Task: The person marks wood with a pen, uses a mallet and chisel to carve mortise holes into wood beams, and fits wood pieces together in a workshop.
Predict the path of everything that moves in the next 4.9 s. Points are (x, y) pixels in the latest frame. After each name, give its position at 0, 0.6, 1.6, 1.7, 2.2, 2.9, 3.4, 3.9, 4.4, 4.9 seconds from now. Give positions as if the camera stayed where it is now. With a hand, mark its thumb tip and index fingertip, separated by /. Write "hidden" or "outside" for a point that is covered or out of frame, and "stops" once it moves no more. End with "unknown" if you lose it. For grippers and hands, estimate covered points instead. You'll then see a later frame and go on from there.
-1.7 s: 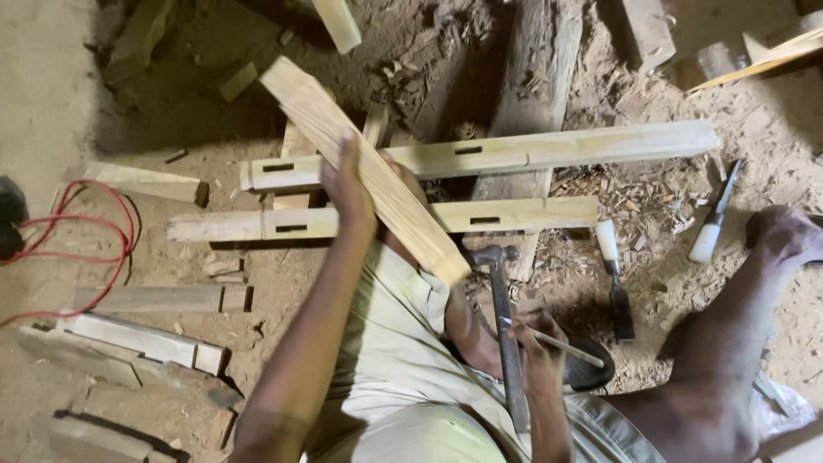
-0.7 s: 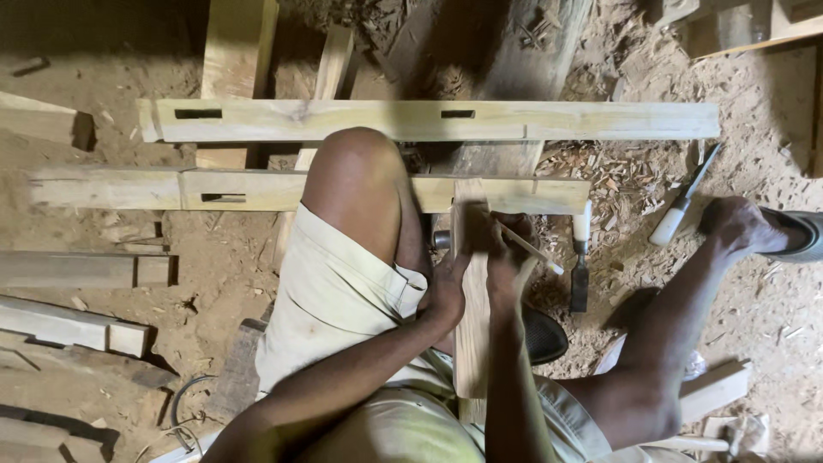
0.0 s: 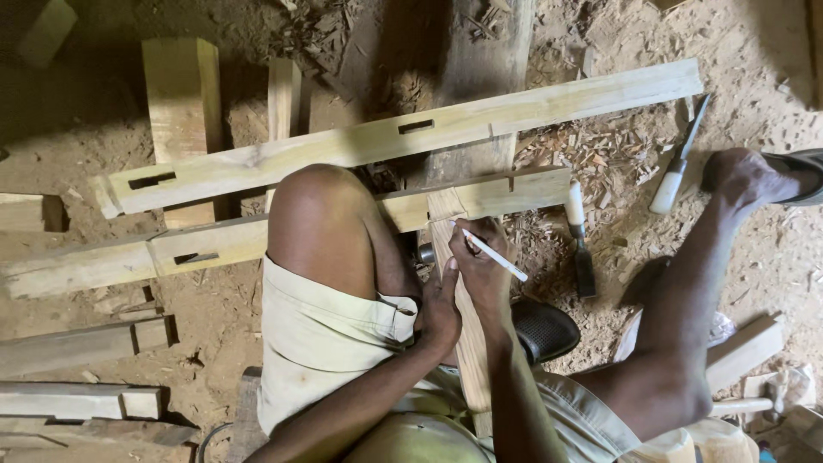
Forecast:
short wooden rail with tenons: (468, 309) (470, 306) (470, 306) (471, 305) (472, 306) (479, 316) (477, 319) (481, 315) (487, 304) (485, 298)
white pen: (491, 253) (495, 253) (496, 251) (498, 250) (500, 251) (531, 243) (518, 242) (536, 237) (498, 91) (481, 96)
left hand: (450, 263)/(461, 252) (456, 266)/(462, 257) (458, 263)/(463, 256) (458, 261)/(465, 254) (459, 262)/(464, 253) (469, 262)/(457, 255) (471, 264)/(459, 253) (472, 260)/(460, 251) (477, 254)/(469, 244) (474, 250)/(461, 246)
right hand: (456, 233)/(461, 222) (458, 234)/(460, 221) (459, 232)/(462, 223) (460, 233)/(463, 223) (462, 233)/(464, 222) (493, 223)/(493, 224) (478, 227)/(476, 225) (499, 221)/(495, 218) (452, 95)/(452, 94) (439, 99)/(442, 101)

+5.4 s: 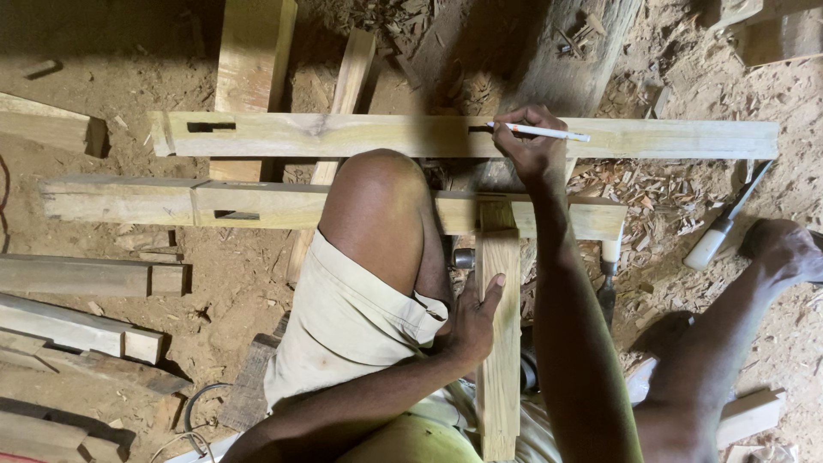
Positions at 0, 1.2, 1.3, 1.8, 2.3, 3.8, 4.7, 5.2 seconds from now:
short wooden rail with tenons: (499, 328) (498, 328) (498, 328) (498, 327) (498, 329) (498, 275) (574, 205) (576, 244)
white pen: (540, 131) (540, 128) (540, 129) (538, 129) (554, 126) (560, 367) (582, 357) (601, 296)
left hand: (499, 282)/(484, 273) (498, 283)/(482, 272) (498, 282)/(481, 270) (498, 281)/(487, 271) (496, 282)/(485, 270) (472, 203)/(470, 180) (545, 195)/(586, 159) (573, 249)/(627, 256)
right hand: (496, 126)/(501, 127) (499, 125)/(499, 125) (499, 125)/(500, 126) (497, 125)/(499, 125) (511, 119)/(511, 121) (538, 343)/(539, 317) (585, 350)/(549, 326) (558, 307)/(562, 254)

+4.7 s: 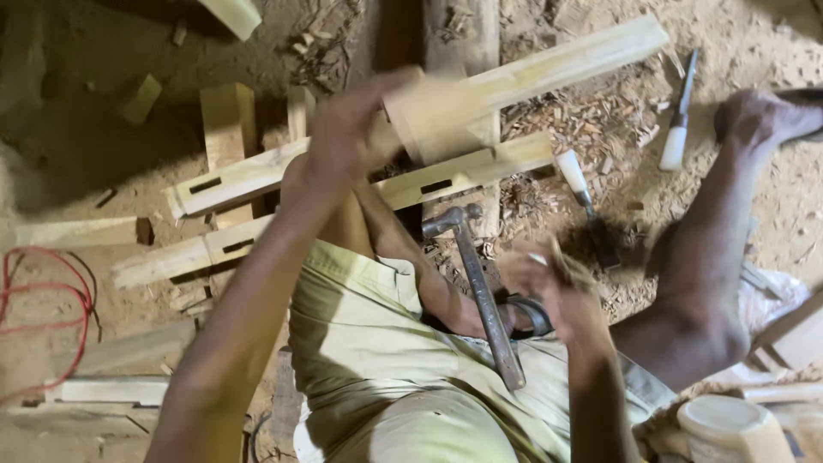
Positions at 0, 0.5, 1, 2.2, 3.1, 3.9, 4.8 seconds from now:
short wooden rail with tenons: (431, 116) (459, 146) (405, 87) (424, 148) (403, 163) (414, 227) (442, 247)
white pen: (558, 260) (524, 189) (475, 173) (491, 307) (488, 315) (548, 318) (501, 381)
ball-peen hammer: (480, 286) (480, 286) (480, 286) (479, 284) (474, 281) (548, 300) (536, 291)
left hand: (412, 119)/(410, 80) (443, 144)/(469, 127) (422, 139)/(386, 77) (435, 187)/(428, 141) (424, 200)/(423, 169) (434, 194)/(439, 165) (425, 203)/(435, 172)
right hand: (552, 250)/(523, 247) (475, 202)/(493, 177) (433, 186)/(435, 145) (473, 297)/(499, 284) (474, 320)/(488, 284) (527, 308)/(533, 287) (426, 398)/(493, 318)

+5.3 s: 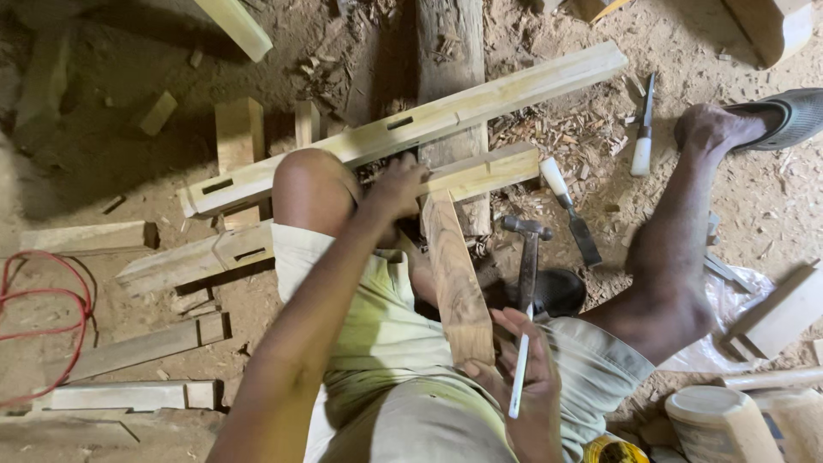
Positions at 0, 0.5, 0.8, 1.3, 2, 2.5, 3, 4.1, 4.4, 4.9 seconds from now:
short wooden rail with tenons: (457, 280) (480, 306) (473, 303) (472, 306) (468, 291) stops
white pen: (521, 364) (545, 398) (528, 382) (528, 414) (504, 371) (577, 268) (547, 216) (540, 212) stops
wide chisel with white handle: (570, 210) (570, 210) (570, 210) (570, 210) (570, 210) (570, 210) (579, 199) (545, 88) (495, 91) (468, 102)
shorter wooden beam with mortises: (334, 220) (346, 235) (346, 237) (348, 242) (351, 236) (340, 245) (364, 235) (341, 245) stops
left hand: (420, 203)/(423, 176) (442, 211)/(436, 206) (440, 208)/(432, 210) (439, 220)/(433, 215) (454, 229)/(432, 204) (474, 248)/(427, 190) (478, 237)/(415, 180) (472, 234)/(412, 183) stops
right hand: (468, 366)/(504, 314) (512, 407)/(527, 372) (505, 381)/(510, 364) (534, 422)/(514, 406) (508, 415)/(498, 390) (577, 278)/(582, 266) (572, 209)/(591, 202) (558, 80)/(566, 81) (498, 100)/(518, 81) (471, 131)/(479, 116)

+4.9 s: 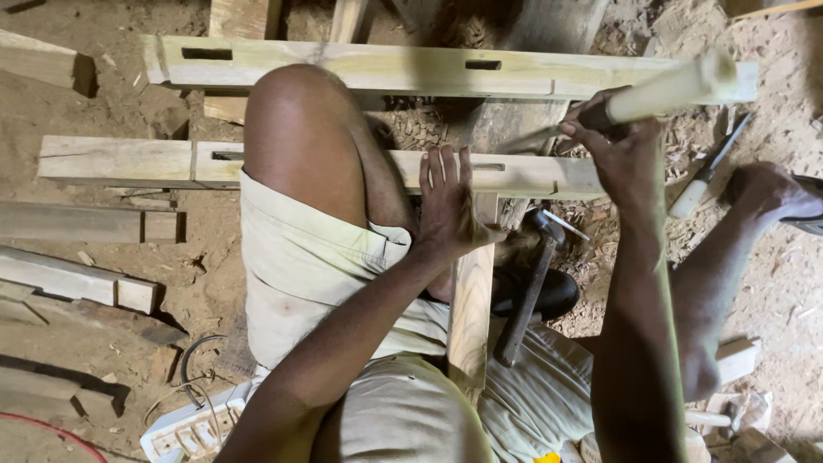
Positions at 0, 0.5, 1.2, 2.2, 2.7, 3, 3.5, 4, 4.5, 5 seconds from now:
ball-peen hammer: (531, 280) (531, 280) (531, 280) (531, 280) (534, 285) (572, 294) outside outside (815, 187) (672, 250)
wide chisel with white handle: (611, 111) (550, 104) (531, 112) (545, 104) (560, 108) (550, 121) (550, 115) (557, 110) (535, 111) (552, 128)
left hand: (504, 236)/(459, 146) (504, 235)/(459, 145) (514, 192)/(460, 104) (591, 104)/(570, 72) (596, 111)/(573, 83) (591, 124)/(574, 93) (590, 118)/(574, 91) (595, 119)/(572, 84) (570, 115)/(558, 92) (579, 123)/(569, 110)
right hand: (569, 127)/(587, 111) (519, 134)/(533, 124) (507, 140)/(510, 142) (569, 224)/(578, 247) (520, 262)/(543, 274) (557, 275)/(564, 282) (797, 202)/(799, 200) (711, 161)/(722, 167) (785, 119)/(747, 150) (644, 254)/(646, 252)

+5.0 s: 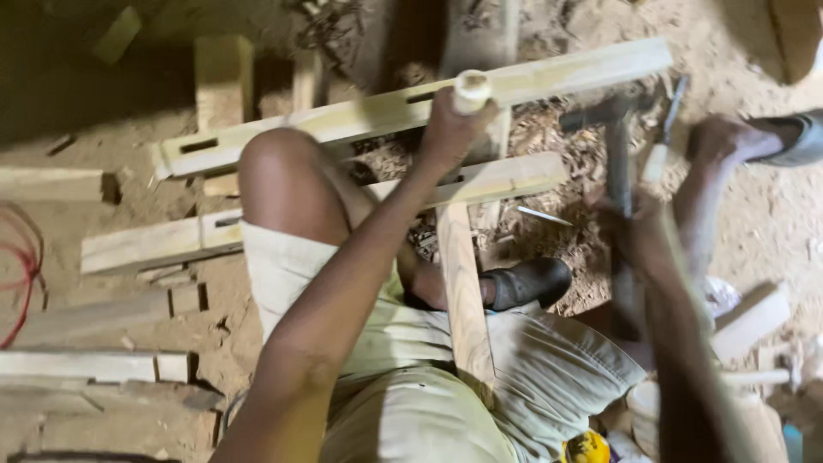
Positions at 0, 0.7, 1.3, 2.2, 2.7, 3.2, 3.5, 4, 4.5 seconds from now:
short wooden rail with tenons: (465, 298) (465, 298) (475, 309) (462, 188) (680, 212) (502, 227) (478, 212) (472, 138) (453, 36)
ball-peen hammer: (621, 193) (627, 274) (619, 281) (619, 281) (619, 281) (619, 281) (619, 281) (619, 281) hidden
wide chisel with white handle: (465, 113) (334, 133) (205, 259) (245, 222) (245, 219) (223, 247) (302, 302) (419, 181) outside
left hand: (498, 108)/(490, 102) (309, 111)/(287, 78) (235, 259)/(204, 236) (262, 229)/(249, 188) (259, 233)/(243, 189) (252, 248)/(237, 206) (387, 329)/(391, 260) (485, 190)/(497, 133) (460, 20)/outside
right hand: (593, 200)/(598, 200) (569, 252)/(577, 230) (492, 295)/(462, 275) (488, 158)/(464, 159) (568, 198)/(549, 194) (493, 209)/(485, 202) (470, 196)/(467, 191) (477, 129)/(485, 115) (422, 93)/(418, 62)

